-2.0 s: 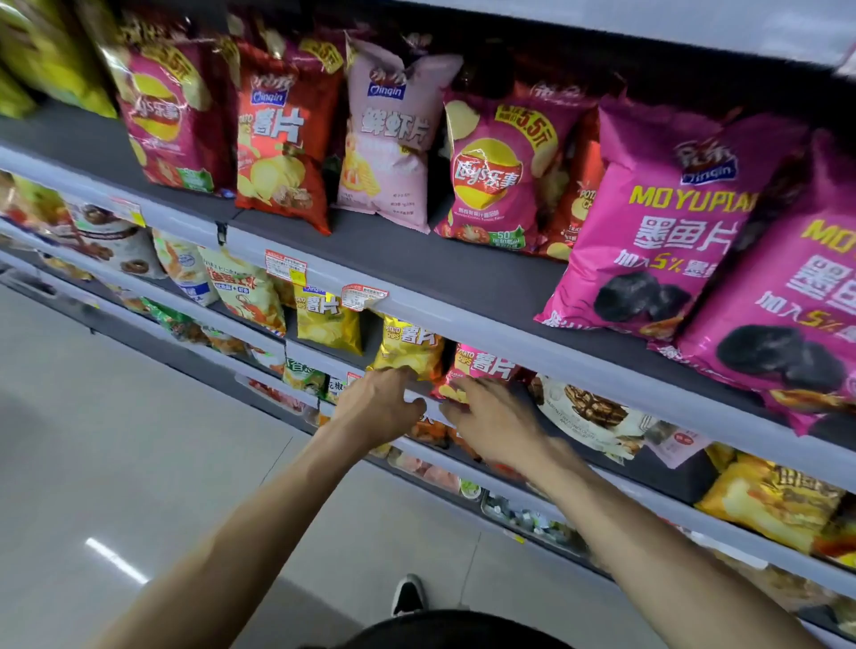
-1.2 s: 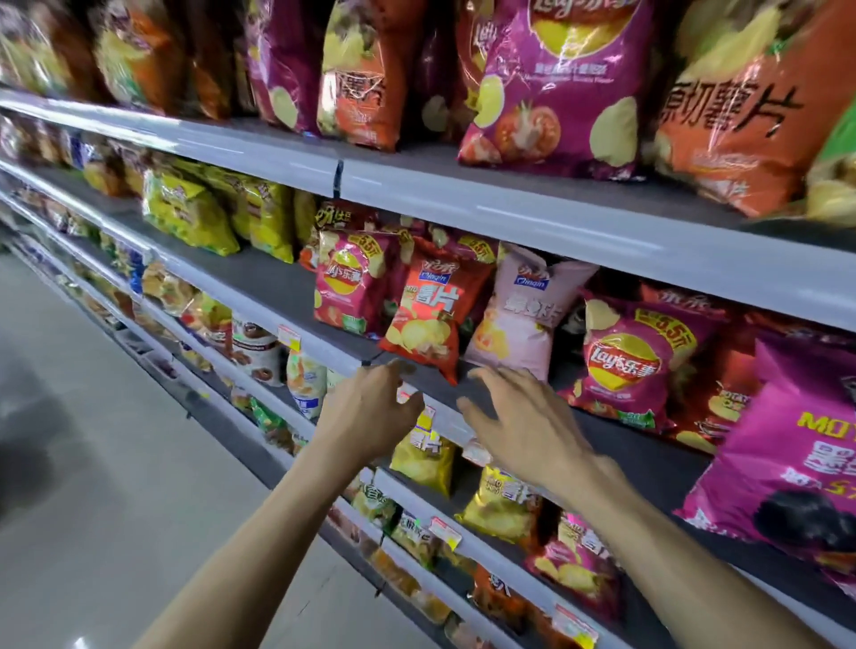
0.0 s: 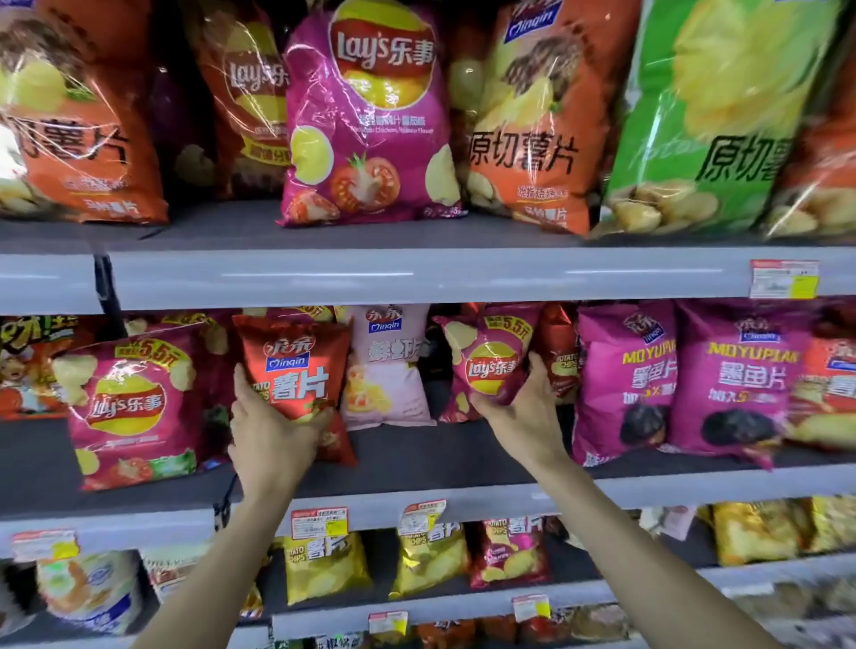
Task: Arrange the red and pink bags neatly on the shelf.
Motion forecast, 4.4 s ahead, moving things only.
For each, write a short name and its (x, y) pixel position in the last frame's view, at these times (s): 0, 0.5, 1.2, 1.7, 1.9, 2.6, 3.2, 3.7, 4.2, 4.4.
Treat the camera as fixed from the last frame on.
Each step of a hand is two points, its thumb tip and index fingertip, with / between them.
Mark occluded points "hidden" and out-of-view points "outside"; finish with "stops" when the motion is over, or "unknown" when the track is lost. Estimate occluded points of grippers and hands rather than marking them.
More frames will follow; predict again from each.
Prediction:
red Qinqin potato chip bag: (294, 381) (283, 394) (130, 461) (74, 512) (92, 527) (374, 433) (488, 348) (496, 357) stops
small magenta Lay's chip bag: (490, 361) (490, 365) (332, 395) (289, 392) (286, 399) (260, 401) stops
left hand: (333, 407)/(239, 367) (322, 426)/(224, 371) (197, 486)/(61, 446) (137, 545)/outside (154, 551)/(16, 511) (399, 466)/(326, 395) (520, 362)/(448, 319) (522, 409)/(471, 347) (510, 435)/(491, 362) (512, 455)/(497, 396)
right hand: (471, 401)/(525, 353) (462, 384)/(512, 355) (299, 418)/(372, 362) (247, 417)/(325, 356) (268, 440)/(321, 368) (443, 402)/(439, 385) (567, 443)/(570, 410) (564, 447)/(567, 414) (562, 463)/(568, 431) (584, 466)/(587, 436)

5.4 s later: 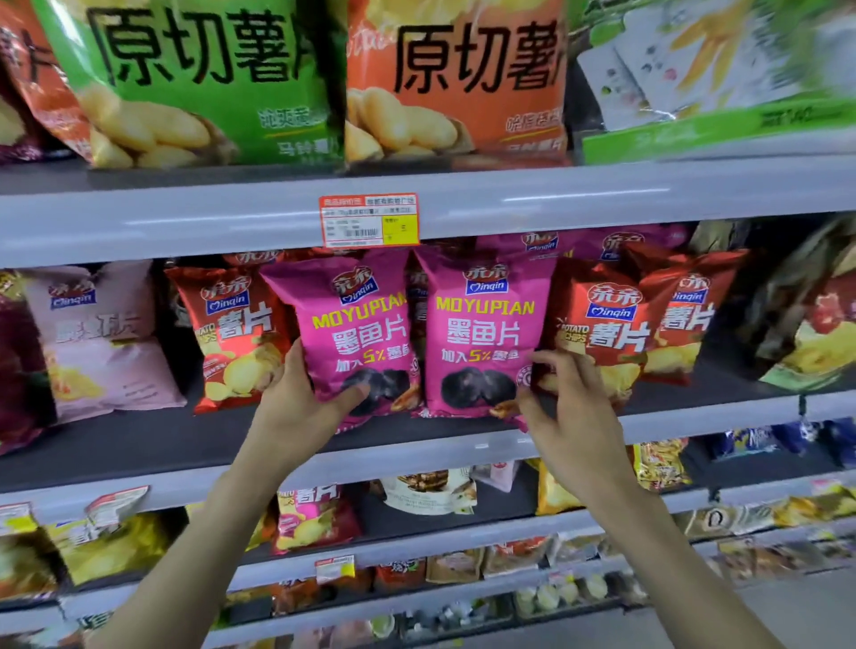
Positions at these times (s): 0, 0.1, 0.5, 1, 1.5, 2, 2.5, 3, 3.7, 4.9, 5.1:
pink Moyupian snack bag: (353, 335) (351, 333) (353, 337) (374, 339) stops
pink Moyupian snack bag: (481, 332) (481, 332) (481, 332) (481, 332) (499, 334) (468, 353) (415, 426) (548, 384) (609, 327) (586, 329) (586, 329)
red Qinqin potato chip bag: (605, 332) (605, 332) (605, 332) (605, 332) (605, 337) (590, 336) (476, 334) (480, 342) stops
red Qinqin potato chip bag: (685, 314) (685, 314) (685, 314) (685, 314) (685, 314) (685, 314) (685, 314) (685, 314) (683, 312) (747, 313) (740, 322)
left hand: (367, 388)/(325, 345) (378, 383)/(327, 348) (360, 392)/(317, 344) (446, 406)/(410, 344) (526, 347)/(475, 310) (510, 385)/(445, 343) (464, 443)/(371, 414) (567, 402)/(506, 358) (616, 327)/(563, 304) (568, 375)/(525, 344) (525, 389)/(514, 361)
right hand: (520, 391)/(532, 359) (519, 387)/(534, 352) (544, 393)/(560, 361) (581, 388)/(636, 347) (606, 376)/(617, 337) (583, 385)/(607, 331) (481, 390)/(489, 329) (556, 375)/(558, 342) (666, 340)/(693, 306) (734, 354)/(746, 304) (734, 369)/(738, 313)

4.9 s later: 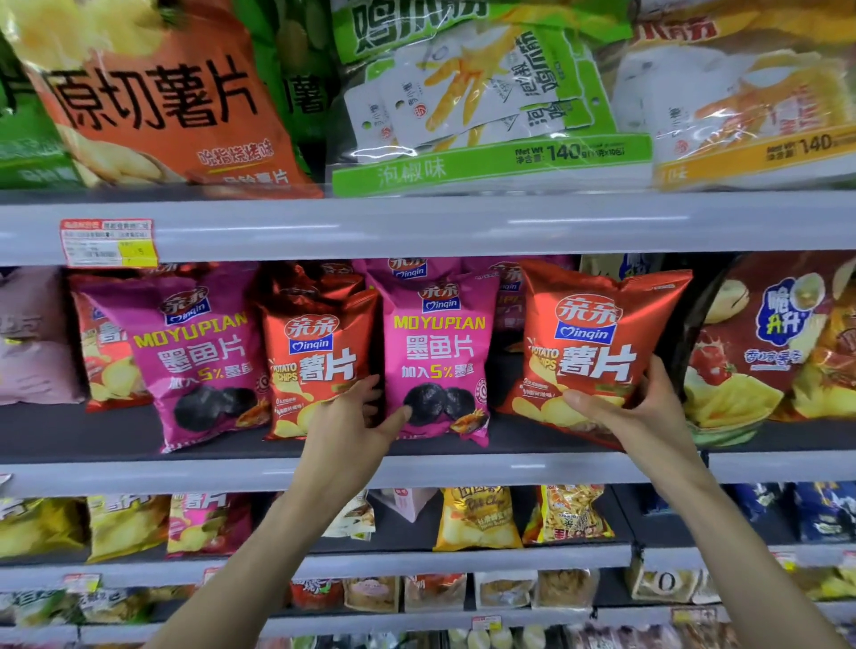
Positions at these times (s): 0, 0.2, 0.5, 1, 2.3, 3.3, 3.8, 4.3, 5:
pink Moyupian snack bag: (191, 355) (191, 355) (191, 355) (194, 354) outside outside (379, 415) (599, 350) (567, 345)
red Qinqin potato chip bag: (588, 355) (568, 363) (494, 374) (435, 377) (225, 370) (223, 360) (207, 361) stops
left hand: (405, 405)/(377, 369) (345, 415)/(342, 385) (192, 373)/(152, 348) (219, 381)/(188, 352) outside (4, 476)/(30, 438) (382, 468)/(358, 400) (574, 381)/(549, 334) (527, 411)/(498, 351)
right hand: (566, 397)/(606, 345) (552, 414)/(583, 354) (488, 429)/(510, 364) (430, 433)/(452, 370) (163, 419)/(228, 365) (168, 391)/(232, 352) (415, 465)/(436, 403) (625, 378)/(632, 340) (579, 370)/(598, 346)

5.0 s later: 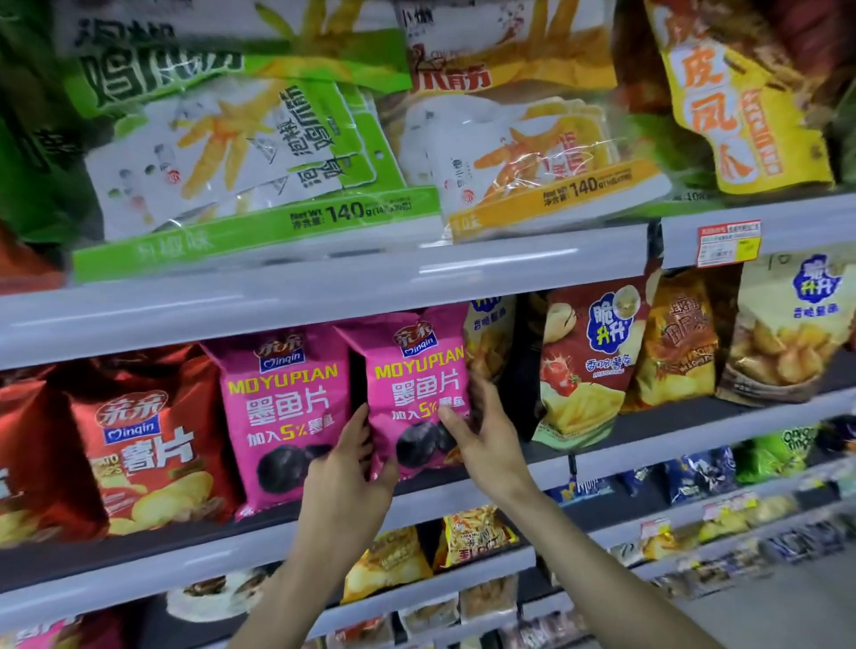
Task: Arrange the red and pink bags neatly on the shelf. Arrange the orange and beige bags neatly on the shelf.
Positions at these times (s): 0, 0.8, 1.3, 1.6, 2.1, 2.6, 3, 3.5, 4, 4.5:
pink Moyupian snack bag: (415, 388) (689, 361) stops
yellow-orange hot & spicy chip bag: (677, 341) (677, 341) (677, 341) (677, 341) (672, 334) (715, 339) (756, 356) (761, 414) (793, 409) (851, 347)
beige potato wedge pouch: (792, 324) (792, 324) (792, 324) (792, 324) (783, 319) (768, 320) (790, 319) (706, 332) (688, 314) (684, 336)
left hand: (393, 457)/(360, 397) (428, 487)/(408, 445) (660, 471)/(624, 428) (717, 427)/(669, 370) (701, 364)/(633, 344) (747, 365)/(686, 334) (781, 390)/(726, 363) (797, 443)/(719, 420) (820, 450)/(757, 405) outside/(801, 328)
right hand: (438, 405)/(461, 374) (475, 444)/(479, 395) (705, 443)/(683, 404) (799, 403)/(785, 373) (826, 351)/(855, 313) (826, 358)/(817, 341) (852, 367)/(809, 334) (761, 375)/(730, 341) (741, 374)/(720, 343) outside

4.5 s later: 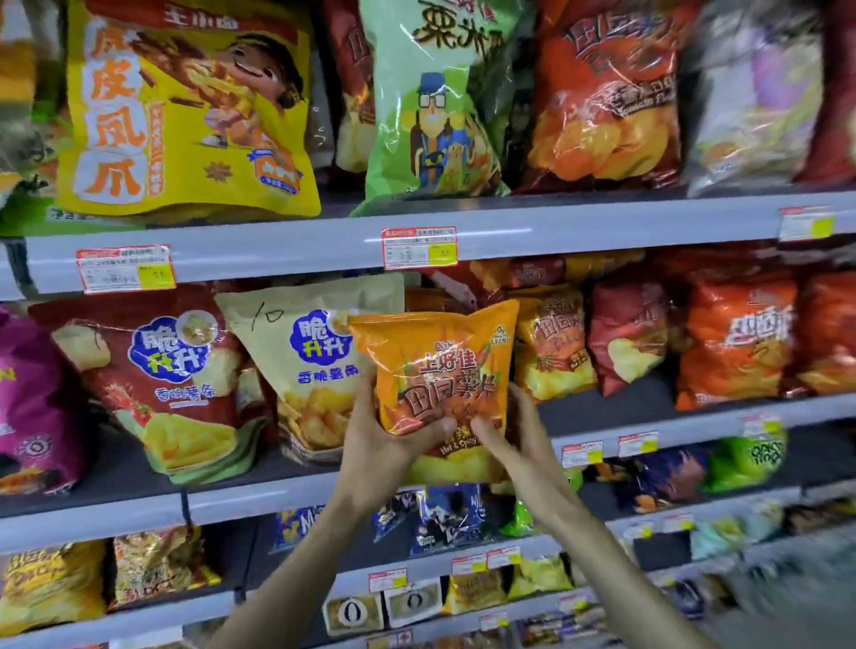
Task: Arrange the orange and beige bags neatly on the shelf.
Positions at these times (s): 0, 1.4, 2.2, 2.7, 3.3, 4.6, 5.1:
yellow-orange hot & spicy chip bag: (552, 343) (552, 343) (552, 343) (558, 334) (567, 336) (603, 345) (592, 382)
dark red potato chip bag: (629, 332) (629, 332) (629, 332) (629, 328) (622, 328) (623, 326) (565, 317)
left hand: (450, 431)/(401, 367) (471, 492)/(450, 447) (608, 427)/(565, 382) (596, 351)/(525, 339) (610, 340)/(538, 323) (633, 370)/(564, 338) (631, 432)/(561, 393)
right hand: (470, 420)/(490, 379) (539, 465)/(551, 429) (685, 418)/(677, 377) (640, 373)/(678, 326) (625, 362)/(659, 320) (631, 331)/(664, 317) (575, 336)/(602, 331)

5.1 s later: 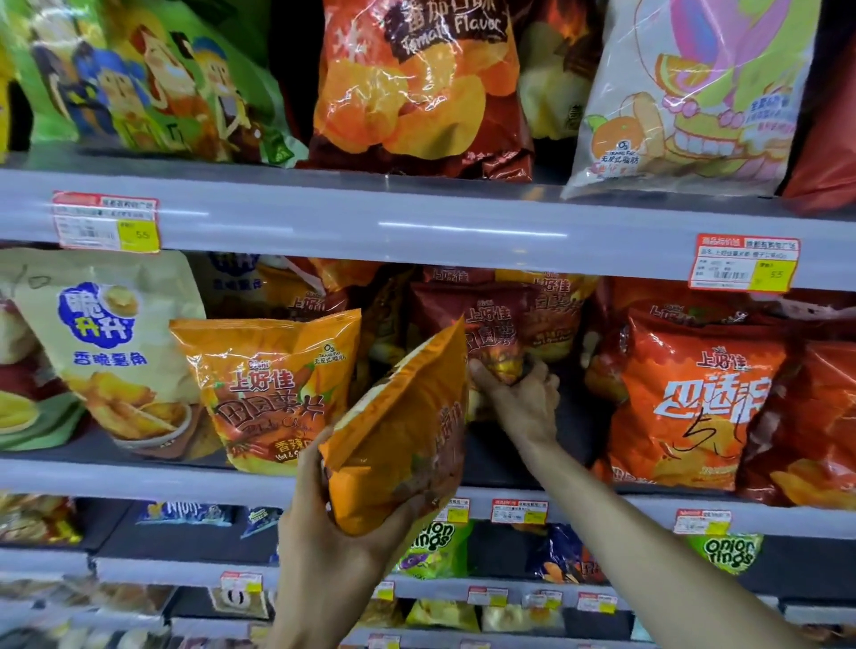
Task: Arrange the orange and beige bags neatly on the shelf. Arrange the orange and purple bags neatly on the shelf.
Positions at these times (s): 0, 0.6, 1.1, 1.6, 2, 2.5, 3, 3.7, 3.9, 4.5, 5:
yellow-orange hot & spicy chip bag: (401, 435) (502, 400) (548, 360) (554, 362) (559, 351) (569, 343) stops
dark red potato chip bag: (479, 335) (446, 336) stops
orange bag with white lettering: (695, 404) (695, 404) (695, 404) (695, 404) (695, 404) (695, 404) (695, 404) (693, 393) (694, 400) (678, 415) (671, 463)
orange-red tomato chip bag: (816, 428) (816, 428) (816, 428) (816, 428) (816, 428) (816, 428) (816, 428) (852, 423) (839, 420) (784, 419) (663, 402)
left hand: (431, 513)/(353, 441) (523, 449)/(455, 372) (548, 381)/(509, 337) (501, 383)/(483, 341) (494, 390)/(475, 344) (530, 442)/(520, 398) (615, 468)/(582, 403) (760, 443)/(633, 373) (759, 447)/(664, 390) (749, 467)/(648, 407) (785, 531)/(605, 448)
right hand: (470, 362)/(528, 359) (586, 386)/(568, 379) (528, 410)/(603, 362) (528, 390)/(617, 364) (538, 376)/(611, 356) (544, 446)/(587, 396) (694, 475)/(687, 443) outside outside (837, 487)/outside (732, 467)/(735, 394)

